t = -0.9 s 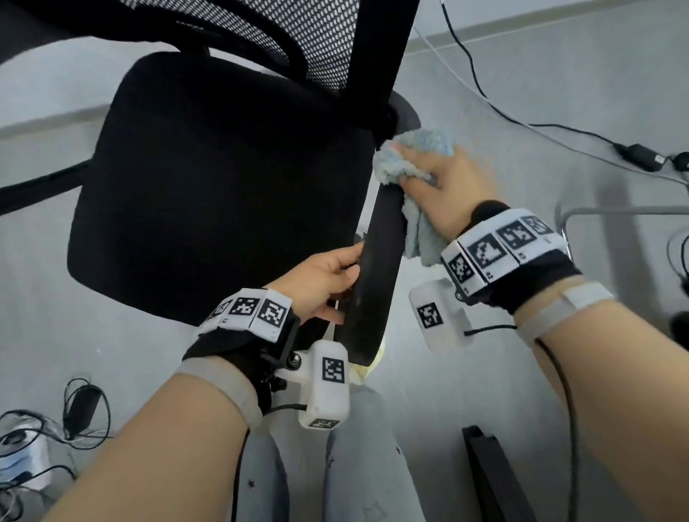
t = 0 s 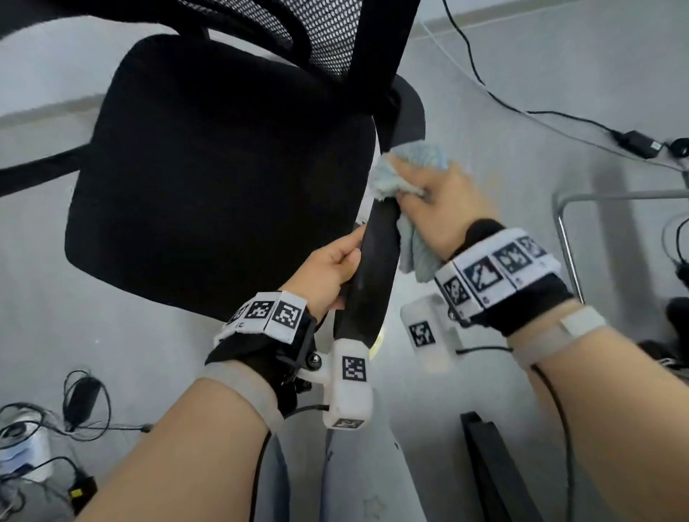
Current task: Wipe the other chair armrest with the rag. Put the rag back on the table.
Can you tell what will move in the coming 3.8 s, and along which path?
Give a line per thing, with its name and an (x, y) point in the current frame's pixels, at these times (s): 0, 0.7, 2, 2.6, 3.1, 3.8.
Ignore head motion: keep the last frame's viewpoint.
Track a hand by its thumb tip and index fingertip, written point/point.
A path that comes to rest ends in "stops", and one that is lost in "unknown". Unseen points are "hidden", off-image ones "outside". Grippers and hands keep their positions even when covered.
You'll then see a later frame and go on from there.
light blue knitted rag: (409, 183) (400, 206) (417, 232) (476, 226) outside outside
black mesh-back office chair: (228, 167) (232, 186) (223, 185) (198, 175) (198, 175) hidden
left hand: (358, 250)/(377, 221) (363, 320)/(393, 279) (365, 313)/(397, 259) (477, 270)/(475, 238) outside outside
right hand: (397, 180)/(388, 150) (391, 222)/(372, 190) (405, 255)/(393, 213) (468, 246)/(479, 165) outside outside

